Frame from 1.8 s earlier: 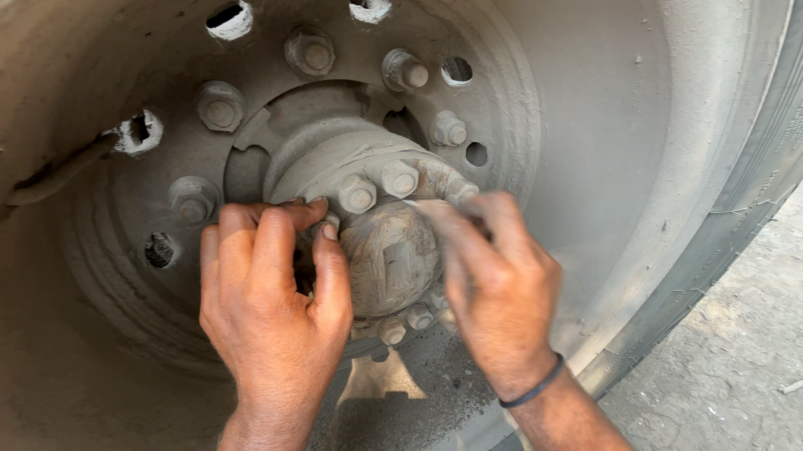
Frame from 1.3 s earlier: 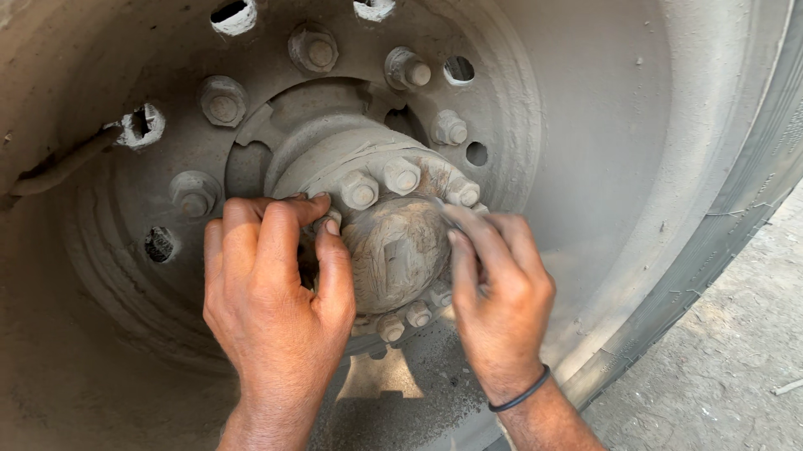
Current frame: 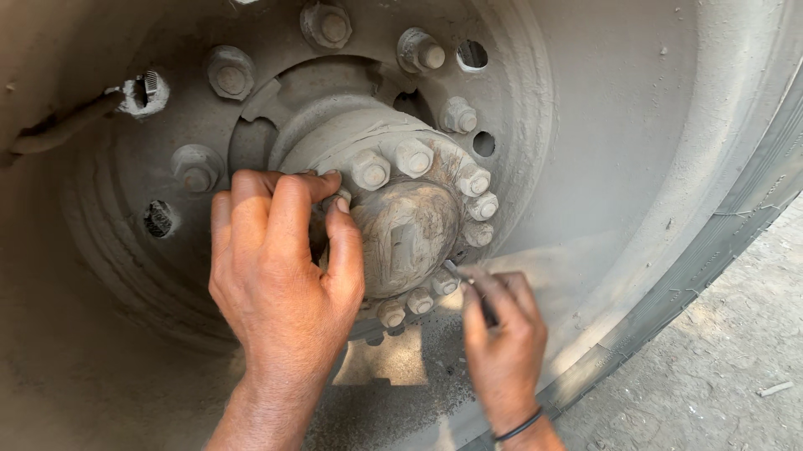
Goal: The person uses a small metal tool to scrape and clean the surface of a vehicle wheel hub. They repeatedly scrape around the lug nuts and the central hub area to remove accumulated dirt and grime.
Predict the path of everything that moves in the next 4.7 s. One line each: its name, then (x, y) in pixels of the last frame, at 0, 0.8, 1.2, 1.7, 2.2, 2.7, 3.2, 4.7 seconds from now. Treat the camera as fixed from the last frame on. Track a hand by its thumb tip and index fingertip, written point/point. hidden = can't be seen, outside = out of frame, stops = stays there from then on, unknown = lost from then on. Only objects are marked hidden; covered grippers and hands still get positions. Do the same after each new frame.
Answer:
thin metal scraper blade: (469, 286) (482, 283) (474, 281) (448, 317) (440, 316) (433, 304) (435, 300) (438, 294)
right hand: (470, 290)/(466, 276) (484, 289)/(475, 276) (478, 295)/(475, 279) (447, 318)/(443, 306) (449, 322)/(442, 319) (436, 309)/(428, 319) (445, 301)/(442, 323) (441, 299)/(445, 320)

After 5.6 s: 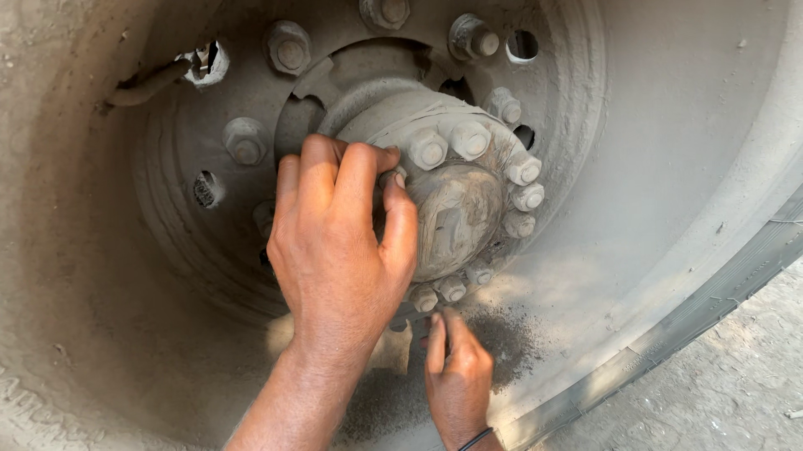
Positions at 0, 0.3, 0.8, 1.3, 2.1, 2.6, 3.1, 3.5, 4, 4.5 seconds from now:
thin metal scraper blade: (437, 312) (430, 318) (435, 314) (418, 330) (431, 323) (440, 308) (444, 337) (496, 311) (507, 296) (528, 273)
right hand: (437, 322)/(437, 310) (434, 323)/(426, 318) (431, 321)/(425, 312) (426, 333)/(423, 316) (441, 325)/(432, 342) (450, 319)/(437, 333) (453, 342)/(436, 339) (507, 307)/(506, 291) (525, 298)/(519, 277) (556, 272)/(560, 253)

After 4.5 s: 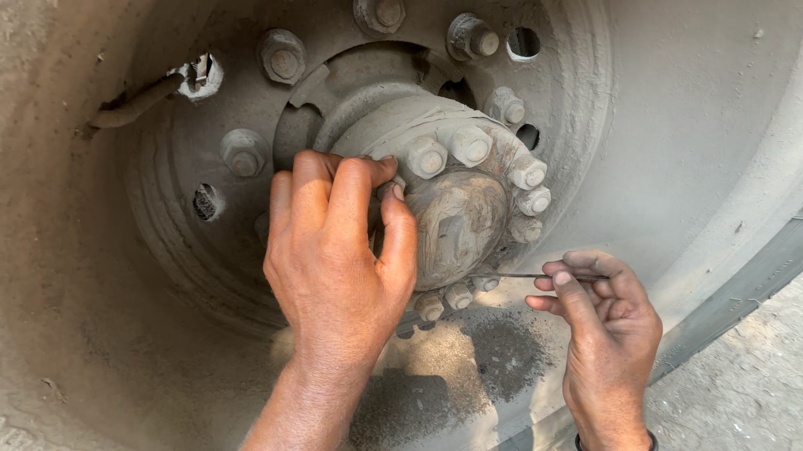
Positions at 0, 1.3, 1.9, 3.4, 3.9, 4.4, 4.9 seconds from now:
thin metal scraper blade: (533, 276) (502, 286) (494, 299) (490, 298) (518, 306) (540, 274) (554, 267)
right hand: (563, 274)/(566, 255) (530, 289)/(532, 276) (513, 310)/(515, 295) (524, 295)/(527, 280) (526, 314)/(556, 300) (547, 272)/(591, 255) (560, 264)/(604, 253)

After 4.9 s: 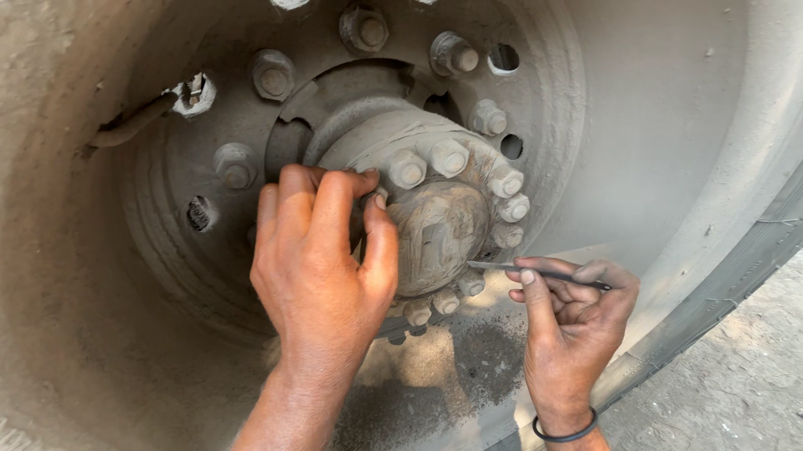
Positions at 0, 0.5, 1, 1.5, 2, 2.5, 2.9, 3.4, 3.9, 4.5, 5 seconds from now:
thin metal scraper blade: (534, 272) (536, 267) (531, 290) (475, 301) (528, 282) (533, 280) (531, 281) (503, 305) (465, 331) (422, 326) (434, 313)
right hand: (540, 269)/(580, 257) (537, 276)/(566, 271) (518, 278)/(541, 276) (492, 283)/(515, 277) (517, 284)/(541, 282) (535, 279)/(565, 276) (544, 290)/(575, 288) (519, 323)/(526, 313) (466, 346)/(464, 320) (424, 346)/(431, 317) (425, 328)/(439, 293)

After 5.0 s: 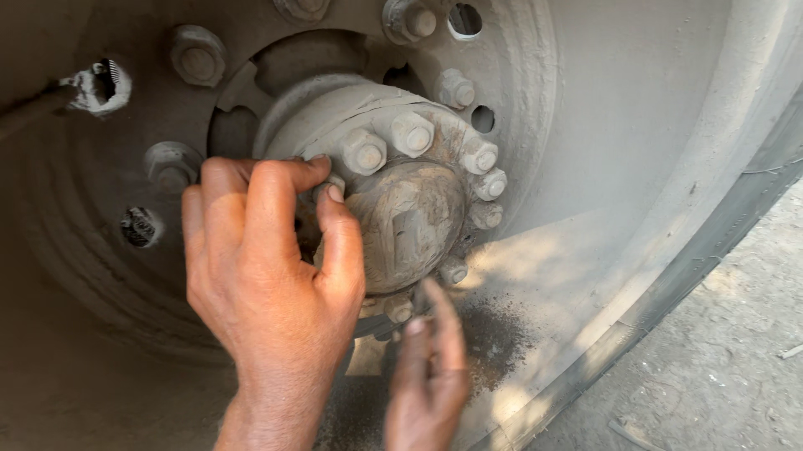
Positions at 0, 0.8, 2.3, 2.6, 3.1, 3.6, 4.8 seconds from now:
thin metal scraper blade: (420, 311) (435, 289) (449, 282) (447, 261) (442, 290) (453, 269) (472, 243)
right hand: (412, 329)/(424, 288) (422, 316)/(441, 276) (447, 296)/(445, 250) (450, 277)/(445, 231) (442, 293)/(427, 242) (443, 265)/(433, 217) (464, 245)/(454, 203)

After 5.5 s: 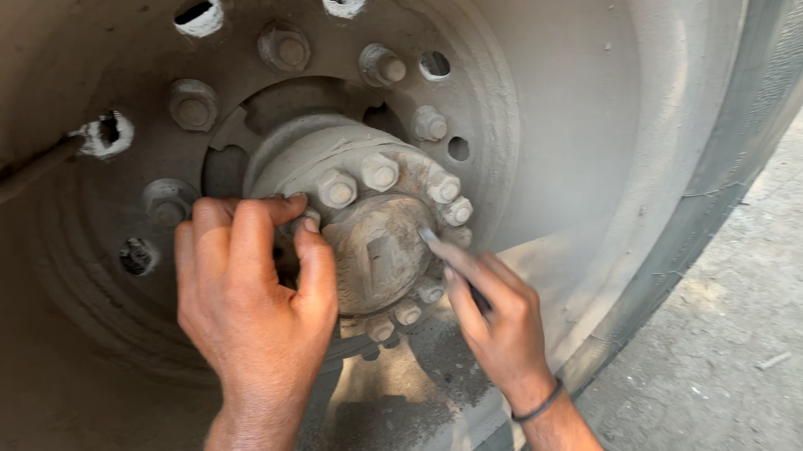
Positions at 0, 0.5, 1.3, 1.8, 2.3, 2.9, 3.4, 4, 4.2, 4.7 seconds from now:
thin metal scraper blade: (452, 267) (446, 269) (444, 283) (444, 260) (451, 268) (459, 288) (455, 255) (519, 280) (499, 252) (480, 265)
right hand: (444, 266)/(429, 236) (443, 271)/(431, 238) (440, 283)/(436, 245) (441, 278)/(439, 244) (446, 281)/(446, 245) (445, 291)/(449, 257) (445, 272)/(450, 241) (514, 287)/(508, 265) (503, 259)/(500, 234) (481, 269)/(479, 251)

